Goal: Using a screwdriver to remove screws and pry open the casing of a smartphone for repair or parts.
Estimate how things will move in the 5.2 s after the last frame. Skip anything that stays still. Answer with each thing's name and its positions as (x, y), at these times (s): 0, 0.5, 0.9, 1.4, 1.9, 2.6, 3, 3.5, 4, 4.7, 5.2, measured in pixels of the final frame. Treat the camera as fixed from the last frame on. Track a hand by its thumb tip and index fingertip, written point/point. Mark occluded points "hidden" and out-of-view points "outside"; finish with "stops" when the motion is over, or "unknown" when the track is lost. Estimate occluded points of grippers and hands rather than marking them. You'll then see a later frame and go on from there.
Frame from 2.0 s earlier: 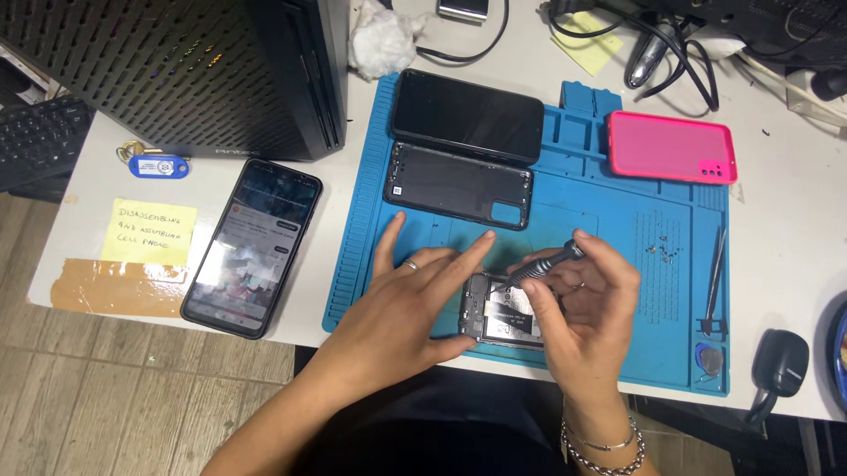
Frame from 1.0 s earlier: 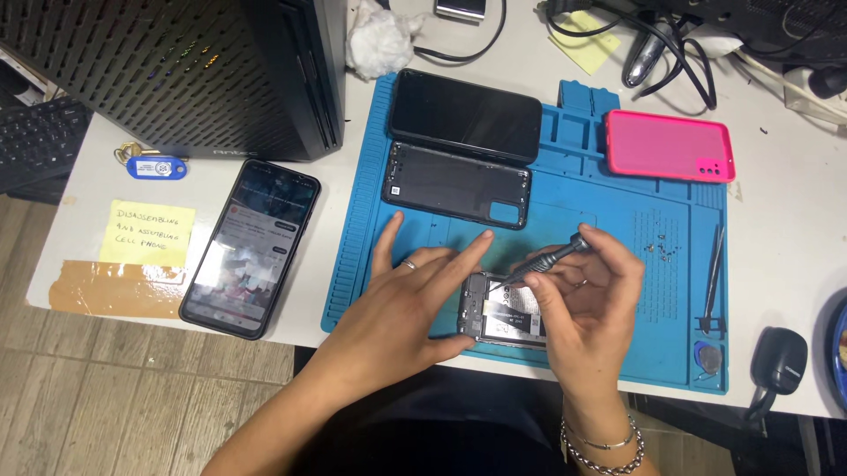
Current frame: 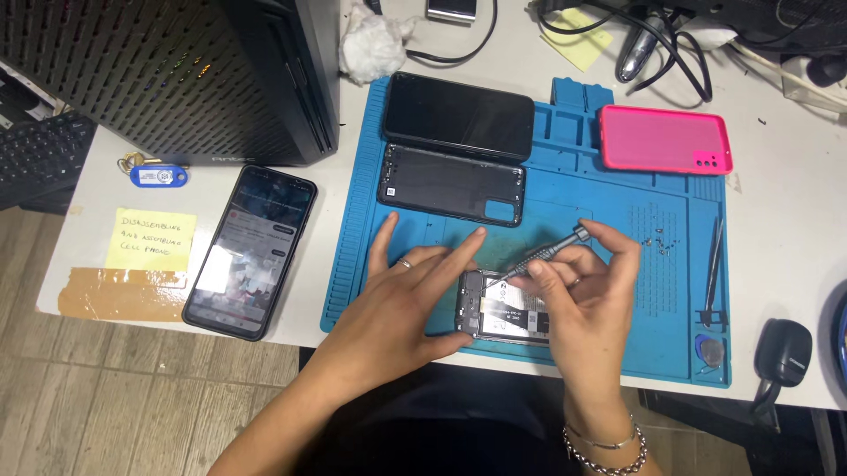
dark precision screwdriver: (540, 257) (547, 260) (546, 265) (556, 269) (538, 265) (496, 273) (491, 280) (492, 273) (488, 273) (497, 270) (499, 268)
left hand: (469, 346)/(480, 232) (478, 345)/(482, 260) (456, 290)/(454, 284) (428, 240)/(437, 233) (474, 318)/(465, 263) (468, 341)/(461, 279) (467, 343)/(461, 286) (468, 344)/(464, 283) stops
right hand: (536, 265)/(582, 228) (545, 267)/(593, 229) (539, 278)/(597, 239) (553, 278)/(619, 247) (528, 280)/(587, 240) (492, 296)/(524, 250) (501, 293)/(519, 259) (497, 288)/(516, 246) (485, 296)/(512, 248) (492, 288)/(525, 245) (497, 286)/(530, 243)

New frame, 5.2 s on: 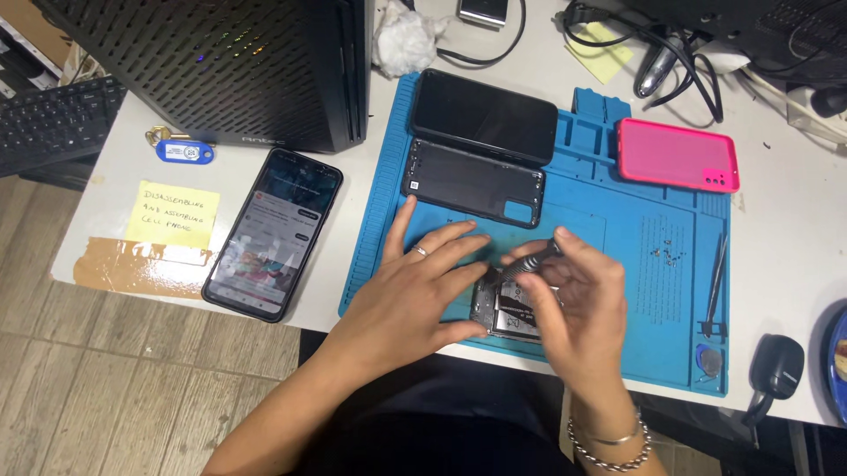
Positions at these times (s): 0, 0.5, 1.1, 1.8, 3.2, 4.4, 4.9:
right hand: (521, 282)/(560, 241) (517, 290)/(547, 247) (494, 287)/(547, 230) (513, 297)/(540, 250) (517, 288)/(532, 247) (516, 284)/(560, 236) (517, 285)/(552, 240)

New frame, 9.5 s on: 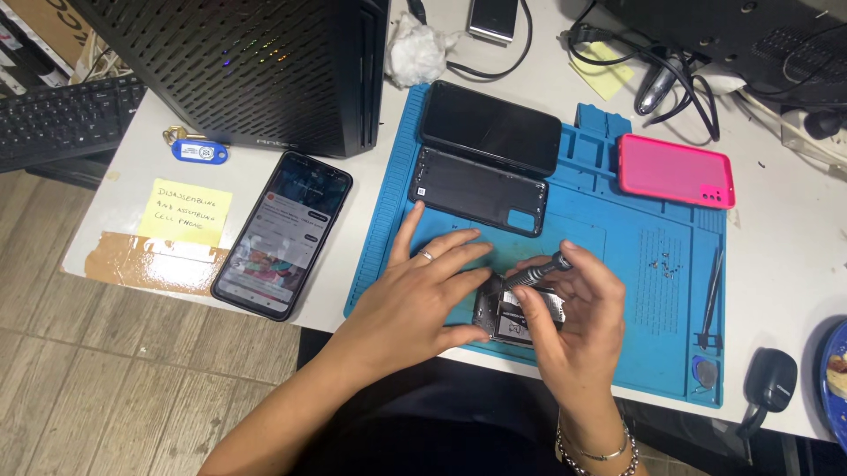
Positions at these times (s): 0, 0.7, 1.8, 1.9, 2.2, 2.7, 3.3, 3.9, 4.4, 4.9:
dark precision screwdriver: (532, 274) (528, 276) (536, 284) (536, 283) (566, 283) (577, 285) (562, 296) (551, 296) (546, 298) (540, 296)
left hand: (490, 343)/(488, 276) (491, 343)/(488, 276) (481, 305)/(481, 293) (480, 302)/(480, 295) (445, 248)/(445, 248) (448, 245)/(457, 225) (491, 312)/(494, 270) (492, 351)/(490, 276) stops
right hand: (519, 291)/(564, 249) (518, 293)/(558, 252) (525, 301)/(580, 265) (526, 302)/(581, 265) (550, 299)/(615, 267) (563, 300)/(627, 269) (547, 312)/(601, 278) (540, 311)/(590, 277) (539, 314)/(580, 283) (529, 307)/(572, 277)

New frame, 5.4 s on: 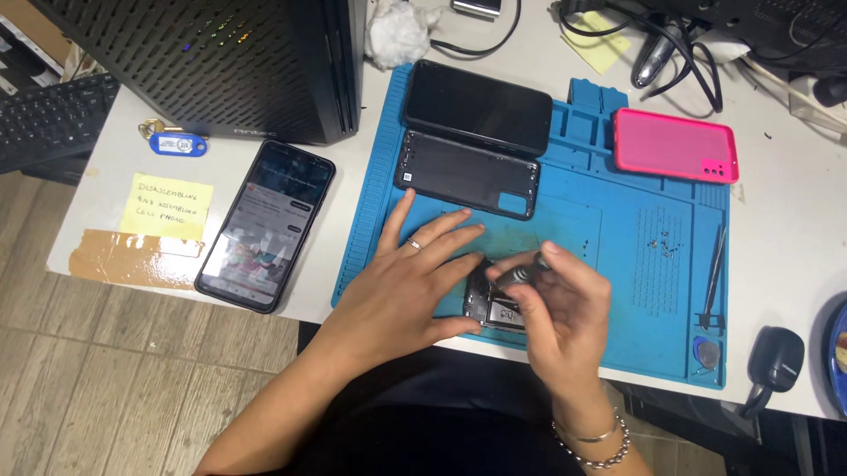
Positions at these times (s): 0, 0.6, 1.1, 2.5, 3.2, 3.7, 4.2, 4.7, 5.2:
dark precision screwdriver: (520, 276) (525, 278) (524, 266) (587, 278) (613, 286) (606, 286) (606, 286) (555, 285) (519, 280)
left hand: (479, 334)/(475, 268) (481, 335)/(477, 264) (482, 336)/(478, 263) (491, 302)/(476, 306) (448, 242)/(445, 244) (441, 227)/(441, 231) (434, 227)/(444, 226) (484, 334)/(501, 248) (476, 330)/(493, 245)
right hand: (512, 288)/(550, 254) (525, 293)/(559, 255) (499, 294)/(552, 242) (576, 289)/(644, 253) (599, 297)/(671, 267) (593, 296)/(664, 264) (593, 296)/(664, 264) (541, 302)/(603, 260) (508, 297)/(556, 258)

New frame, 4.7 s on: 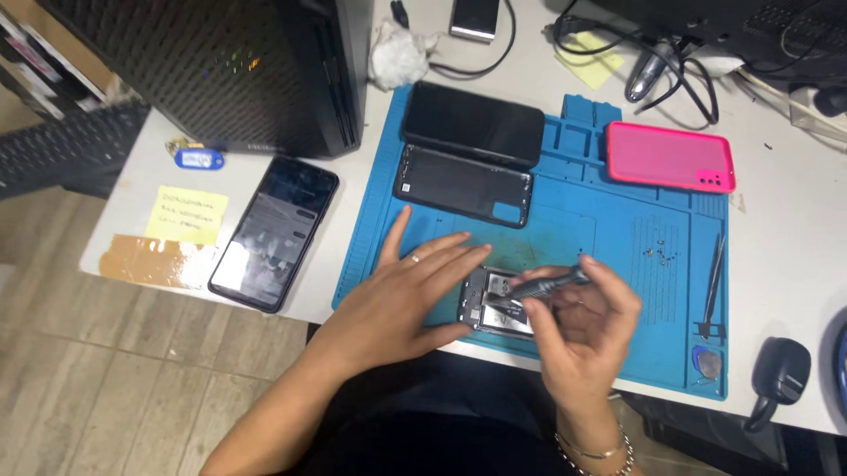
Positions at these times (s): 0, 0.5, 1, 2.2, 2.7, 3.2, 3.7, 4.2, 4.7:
dark precision screwdriver: (540, 286) (506, 281) (507, 283) (492, 285) (495, 281) (488, 281) (485, 287) (492, 283) (500, 280)
left hand: (475, 334)/(490, 251) (467, 331)/(483, 248) (467, 331)/(482, 251) (466, 331)/(476, 270) (467, 329)/(472, 277) stops
right hand: (528, 302)/(584, 261) (496, 297)/(538, 259) (498, 302)/(539, 263) (481, 297)/(518, 264) (480, 294)/(521, 263) (493, 294)/(514, 260) (475, 300)/(505, 268) (497, 294)/(521, 261) (484, 291)/(529, 260)

